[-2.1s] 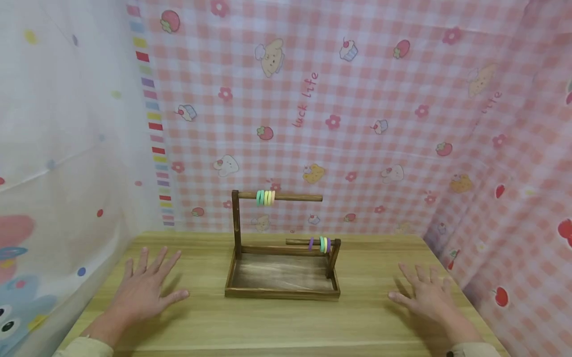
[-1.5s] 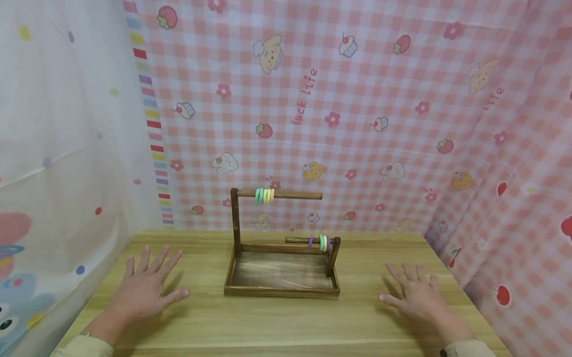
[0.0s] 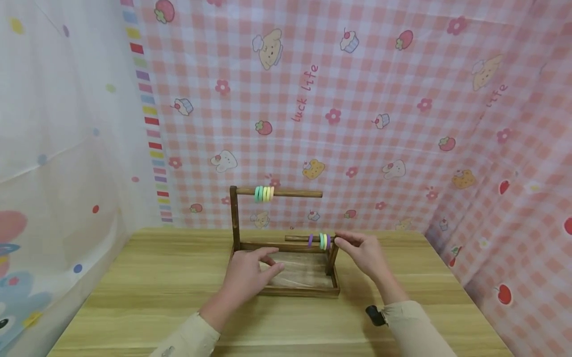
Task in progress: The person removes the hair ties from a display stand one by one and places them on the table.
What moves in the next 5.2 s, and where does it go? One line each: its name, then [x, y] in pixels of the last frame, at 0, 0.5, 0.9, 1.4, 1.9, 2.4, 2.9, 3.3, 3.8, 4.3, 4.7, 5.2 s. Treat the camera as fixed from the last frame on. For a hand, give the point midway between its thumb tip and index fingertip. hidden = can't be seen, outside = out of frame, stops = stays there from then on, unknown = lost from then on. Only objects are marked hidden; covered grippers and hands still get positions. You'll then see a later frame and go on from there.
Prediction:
purple hair tie: [310, 241] [310, 241] [310, 241] [311, 241] [309, 241] [301, 240] [293, 239] [282, 238] [275, 243] [273, 265] [291, 284] [311, 302]
left hand: [281, 254] [300, 247] [306, 246] [309, 242] [308, 242] [302, 241] [293, 241] [282, 240] [273, 244] [270, 263] [287, 282] [306, 297]

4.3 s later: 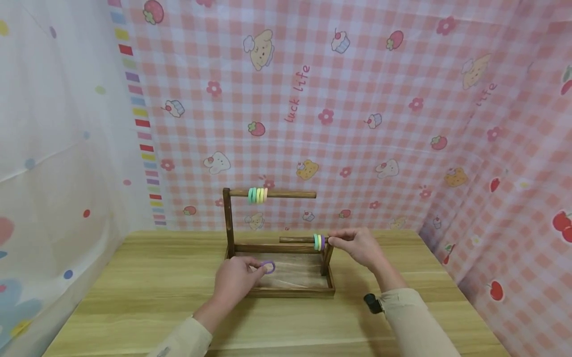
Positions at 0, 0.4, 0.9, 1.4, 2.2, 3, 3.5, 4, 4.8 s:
purple hair tie: [268, 267] [286, 286] [306, 302] [315, 309] [327, 314] stops
left hand: [265, 264] [282, 284] [301, 298] [312, 305] [320, 304] [312, 249] [316, 245] [315, 244] [306, 244]

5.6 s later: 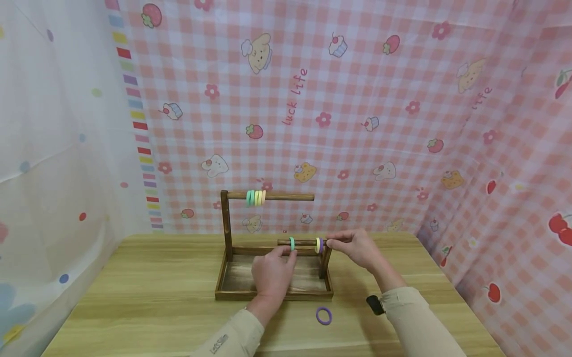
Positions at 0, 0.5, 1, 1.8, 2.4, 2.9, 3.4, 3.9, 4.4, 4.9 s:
green hair tie: [292, 244] [282, 242] [271, 242] [281, 273] [303, 299] [307, 310] stops
left hand: [292, 247] [282, 246] [270, 246] [277, 269] [296, 294] [305, 304] [302, 305] [301, 308] [300, 305] [294, 266]

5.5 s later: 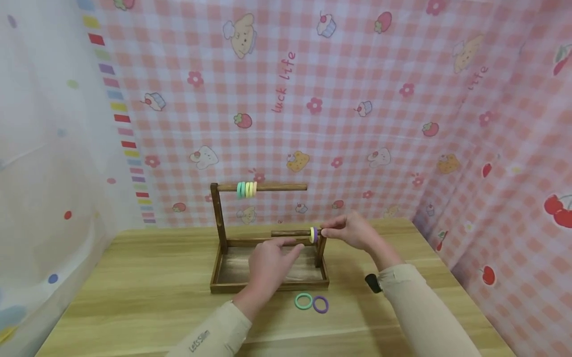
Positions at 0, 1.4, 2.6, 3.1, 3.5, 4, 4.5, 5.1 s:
yellow hair tie: [312, 235] [312, 235] [304, 234] [291, 233] [280, 235] [271, 235] [263, 240] [273, 265]
left hand: [299, 239] [312, 238] [302, 237] [291, 237] [281, 239] [274, 240] [264, 245] [266, 261]

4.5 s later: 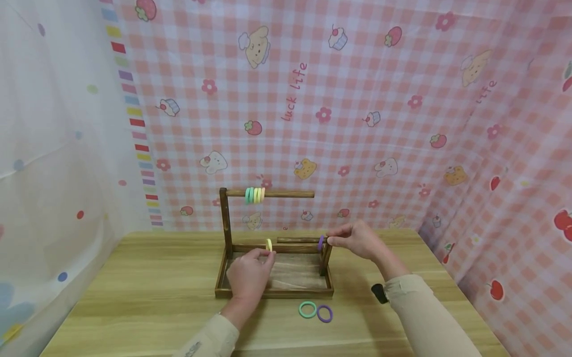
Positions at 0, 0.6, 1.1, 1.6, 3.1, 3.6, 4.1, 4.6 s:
yellow hair tie: [269, 245] [279, 271] [289, 307] [291, 311] hidden hidden hidden [290, 312]
purple hair tie: [321, 243] [321, 243] [321, 243] [321, 243] [321, 243] [320, 242] [317, 242] [306, 241]
left hand: [270, 250] [272, 267] [282, 301] [276, 306] [319, 246] [320, 244] [316, 244] [304, 243]

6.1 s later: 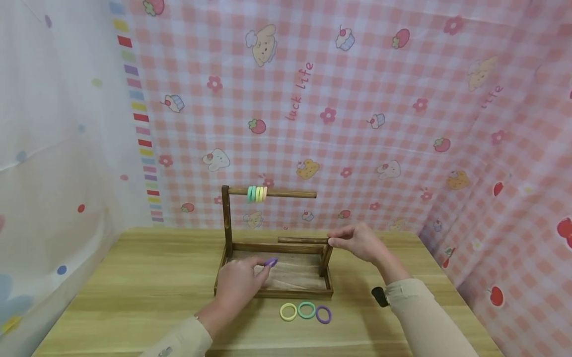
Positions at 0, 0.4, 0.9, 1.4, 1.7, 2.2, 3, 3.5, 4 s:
purple hair tie: [271, 263] [266, 294] [269, 311] stops
left hand: [268, 261] [263, 289] [267, 305] [269, 304] [270, 303] [251, 277] [231, 184] stops
right hand: [325, 237] [325, 237] [325, 237] [325, 237] [325, 237] [325, 237] [325, 237] [322, 232] [271, 207]

